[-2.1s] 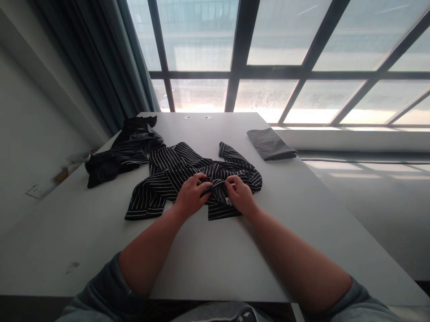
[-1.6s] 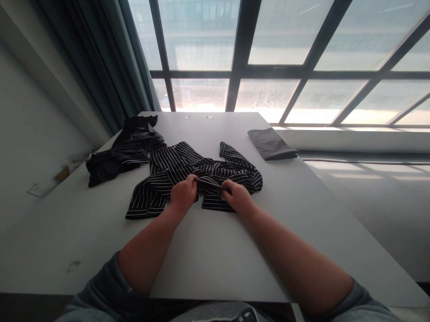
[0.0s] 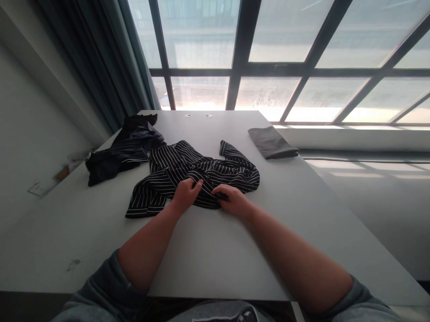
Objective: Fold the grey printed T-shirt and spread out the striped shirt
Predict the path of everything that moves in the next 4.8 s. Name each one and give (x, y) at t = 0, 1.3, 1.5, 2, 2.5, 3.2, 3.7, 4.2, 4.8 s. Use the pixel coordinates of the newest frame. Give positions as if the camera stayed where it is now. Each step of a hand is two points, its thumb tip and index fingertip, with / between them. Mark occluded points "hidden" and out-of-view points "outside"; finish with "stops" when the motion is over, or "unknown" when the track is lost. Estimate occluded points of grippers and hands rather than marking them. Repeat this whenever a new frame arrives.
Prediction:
left hand: (202, 180)/(196, 191) (200, 177)/(197, 190) (198, 175)/(196, 188) (190, 170)/(190, 180) (189, 168)/(190, 174) (203, 177)/(201, 187) (215, 195)/(212, 190) (211, 188)/(209, 189) (212, 193)/(213, 192)
right hand: (222, 201)/(211, 195) (228, 192)/(226, 190) (228, 189)/(226, 187) (224, 189)/(226, 182) (217, 197)/(215, 186) (223, 197)/(218, 197) (217, 193)/(216, 193) (217, 194)/(220, 195) (219, 190)/(221, 191)

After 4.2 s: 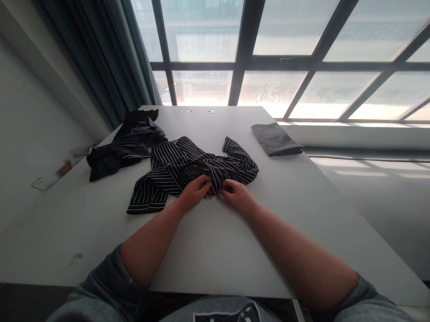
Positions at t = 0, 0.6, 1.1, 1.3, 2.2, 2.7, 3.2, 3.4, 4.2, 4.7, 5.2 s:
left hand: (213, 185)/(211, 186) (214, 190)/(215, 189) (214, 189)/(216, 190) (201, 182)/(208, 178) (202, 188)/(210, 181) (200, 179)/(197, 177) (195, 170)/(193, 171) (196, 172)/(190, 161) (194, 170)/(190, 172) (195, 171)/(191, 170) (205, 187)/(201, 178)
right hand: (219, 191)/(222, 192) (221, 187)/(223, 188) (222, 191)/(218, 184) (226, 184)/(226, 180) (234, 185)/(230, 170) (235, 180)/(233, 171) (232, 177)/(233, 175) (234, 177)/(238, 170) (234, 175)/(240, 179) (231, 174)/(234, 177) (232, 174)/(235, 176)

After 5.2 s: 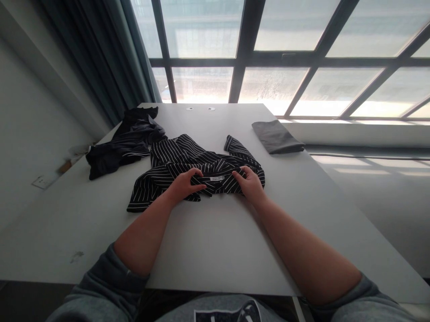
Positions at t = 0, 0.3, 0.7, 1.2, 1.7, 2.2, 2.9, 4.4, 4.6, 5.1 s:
left hand: (205, 185)/(201, 176) (200, 177)/(197, 172) (199, 176)/(195, 172) (197, 174)/(194, 167) (194, 170)/(192, 167) (192, 167)/(189, 172) (202, 176)/(194, 169) (203, 177)/(198, 183) (200, 175)/(197, 177) (197, 176)/(199, 173)
right hand: (232, 172)/(236, 174) (233, 174)/(233, 165) (231, 180)/(230, 176) (231, 176)/(234, 172) (235, 171)/(237, 176) (237, 169)/(242, 178) (227, 180)/(227, 177) (227, 177)/(229, 176) (223, 184)/(228, 175) (232, 178)/(232, 177)

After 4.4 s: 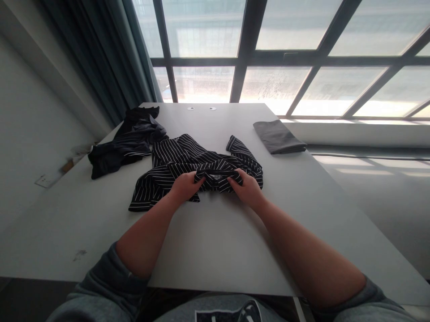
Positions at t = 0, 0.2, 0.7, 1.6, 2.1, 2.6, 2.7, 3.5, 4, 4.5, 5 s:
left hand: (205, 177)/(199, 183) (202, 175)/(198, 177) (198, 175)/(200, 173) (199, 178)/(200, 185) (199, 181)/(197, 188) (199, 181)/(198, 188) (199, 181)/(199, 188) (194, 174)/(194, 183) (195, 172)/(198, 177) (202, 179)/(200, 175) (200, 182)/(200, 178)
right hand: (229, 177)/(230, 176) (224, 184)/(230, 175) (233, 178)/(233, 177) (231, 176)/(230, 183) (227, 183)/(226, 187) (227, 183)/(231, 191) (227, 183)/(233, 192) (235, 183)/(242, 192) (239, 176)/(239, 176) (243, 175)/(240, 169) (235, 178)/(233, 176)

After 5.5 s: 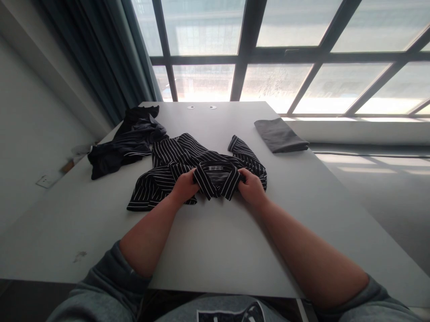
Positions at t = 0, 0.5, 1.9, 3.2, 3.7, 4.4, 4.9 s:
left hand: (200, 182)/(202, 179) (198, 178)/(200, 174) (183, 172)/(186, 167) (179, 169)/(178, 169) (182, 165)/(179, 164) (184, 167)/(183, 171) (189, 169)/(188, 168)
right hand: (236, 179)/(233, 177) (236, 179)/(233, 176) (248, 173)/(247, 169) (259, 166)/(261, 167) (259, 166)/(261, 164) (253, 173)/(251, 171) (258, 165)/(256, 163)

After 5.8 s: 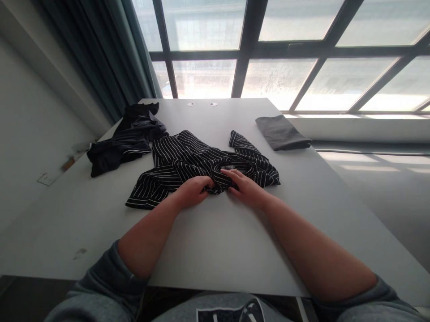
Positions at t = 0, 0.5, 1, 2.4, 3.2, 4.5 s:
left hand: (204, 191)/(212, 189) (204, 191)/(212, 188) (205, 190)/(212, 189) (187, 170)/(189, 165) (197, 171)/(200, 171) (205, 180)/(204, 177)
right hand: (230, 188)/(220, 170) (230, 188)/(218, 174) (231, 192)/(228, 188) (246, 171)/(243, 163) (240, 180)/(240, 178) (250, 170)/(246, 165)

